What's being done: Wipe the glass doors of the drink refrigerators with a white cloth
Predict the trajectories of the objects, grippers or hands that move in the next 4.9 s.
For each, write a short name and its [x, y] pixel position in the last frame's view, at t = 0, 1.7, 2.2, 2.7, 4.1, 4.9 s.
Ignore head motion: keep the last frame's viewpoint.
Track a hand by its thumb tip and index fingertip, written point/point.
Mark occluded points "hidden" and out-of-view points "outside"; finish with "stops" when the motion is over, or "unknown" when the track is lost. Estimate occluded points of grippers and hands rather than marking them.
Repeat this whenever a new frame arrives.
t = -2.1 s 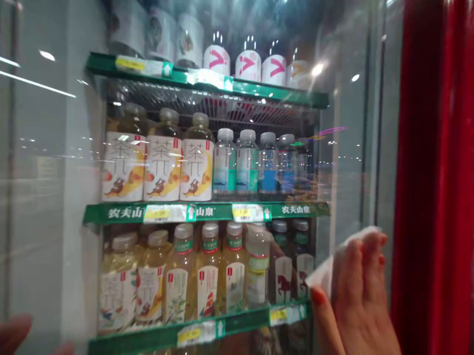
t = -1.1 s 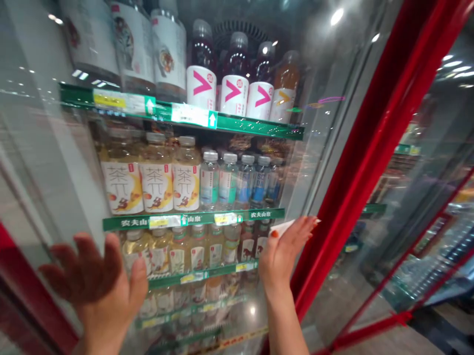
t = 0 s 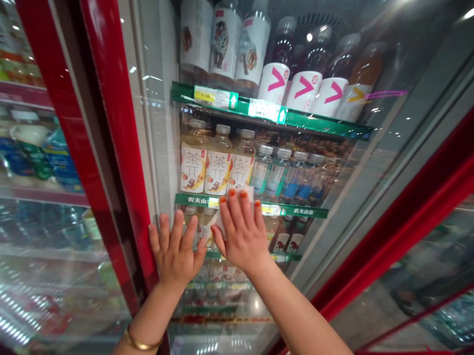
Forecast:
white cloth: [231, 210] [316, 216] [279, 221] [274, 225] [265, 224] [246, 153]
left hand: [200, 237]/[194, 222] [228, 236]/[235, 217] unknown
right hand: [223, 226]/[231, 201] [304, 231]/[340, 215] [272, 233]/[297, 212] [262, 236]/[284, 214] [248, 234]/[251, 212] [227, 191]/[232, 153]

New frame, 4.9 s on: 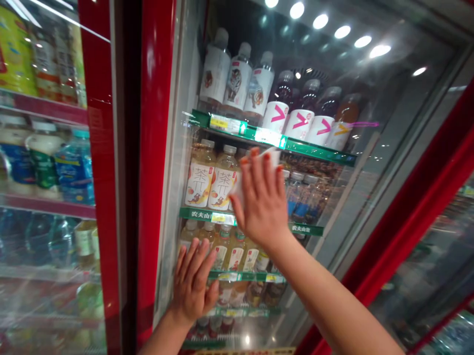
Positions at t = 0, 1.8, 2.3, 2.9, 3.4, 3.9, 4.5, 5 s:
white cloth: [258, 173] [317, 256] [321, 260] [276, 253] [234, 234] [239, 232] [253, 174] [274, 217]
right hand: [237, 205]/[248, 173] [292, 259]/[327, 251] [304, 264]/[337, 259] [286, 288]/[298, 248] [311, 247]/[332, 232] [308, 252]/[332, 235] [308, 251]/[336, 235] [311, 252]/[340, 238]

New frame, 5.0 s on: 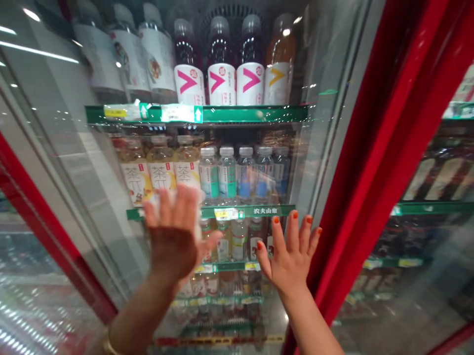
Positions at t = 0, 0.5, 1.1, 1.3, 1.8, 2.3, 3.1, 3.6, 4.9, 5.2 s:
white cloth: [184, 207] [209, 248] [182, 268] [179, 208] [214, 225] [189, 242] [109, 199] [157, 219] [174, 208] [143, 219]
left hand: [206, 237]/[182, 203] [222, 263]/[203, 238] [205, 263]/[182, 243] [211, 243]/[186, 215] [230, 250]/[210, 219] [201, 255]/[177, 228] [159, 229]/[116, 197] [187, 240]/[156, 214] [208, 238]/[175, 206] [185, 242]/[147, 217]
right hand: [258, 239]/[271, 220] [260, 243]/[273, 221] [261, 243]/[273, 222] [266, 244]/[273, 222] [265, 245]/[275, 223] [260, 246]/[272, 224] [213, 244]/[213, 227] [236, 242]/[243, 224] [254, 251]/[265, 234] [257, 256]/[266, 238]

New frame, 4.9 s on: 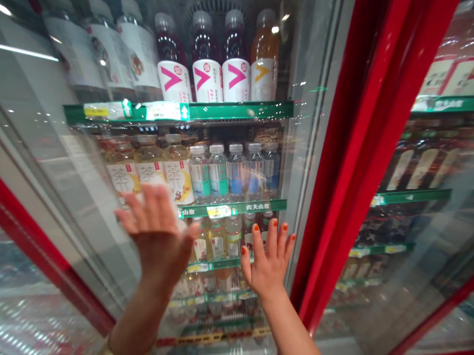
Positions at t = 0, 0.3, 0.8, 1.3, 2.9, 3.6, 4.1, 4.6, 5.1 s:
white cloth: [163, 207] [131, 220] [85, 211] [145, 218] hidden [200, 210] [236, 242] [233, 252] [155, 272]
left hand: [199, 236]/[164, 205] [176, 242]/[135, 218] [155, 235]/[97, 221] [178, 236]/[138, 208] unknown
right hand: [247, 246]/[255, 229] [249, 252]/[256, 233] [250, 250]/[255, 233] [252, 251]/[254, 233] [250, 252]/[254, 232] [252, 254]/[268, 236] [256, 282]/[279, 257] [270, 286]/[283, 262] [245, 252]/[252, 236]

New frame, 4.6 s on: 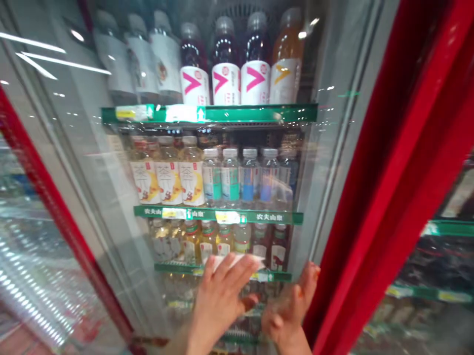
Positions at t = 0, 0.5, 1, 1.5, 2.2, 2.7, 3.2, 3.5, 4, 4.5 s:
white cloth: [236, 263] [158, 272] [151, 277] [208, 277] [216, 268] [237, 245] [231, 265] [227, 255] [249, 283] [262, 266]
left hand: [251, 282]/[248, 255] [176, 274]/[143, 253] [178, 279]/[142, 252] [227, 292]/[230, 274] [208, 294]/[213, 267] [169, 250]/[145, 232] unknown
right hand: [275, 313]/[292, 287] [249, 265]/[257, 249] [249, 265]/[255, 249] [257, 269]/[258, 250] [208, 341]/[221, 288] [212, 261]/[235, 229] [194, 274]/[205, 239] [193, 271]/[201, 238] [219, 281]/[220, 257] [236, 261]/[248, 237]

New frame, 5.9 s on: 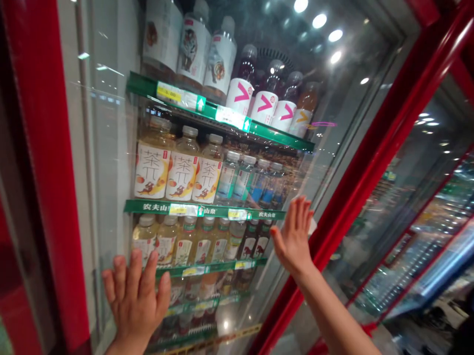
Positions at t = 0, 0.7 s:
white cloth: [304, 223] [227, 225]
right hand: [267, 224]/[290, 199] [191, 243]/[185, 211]

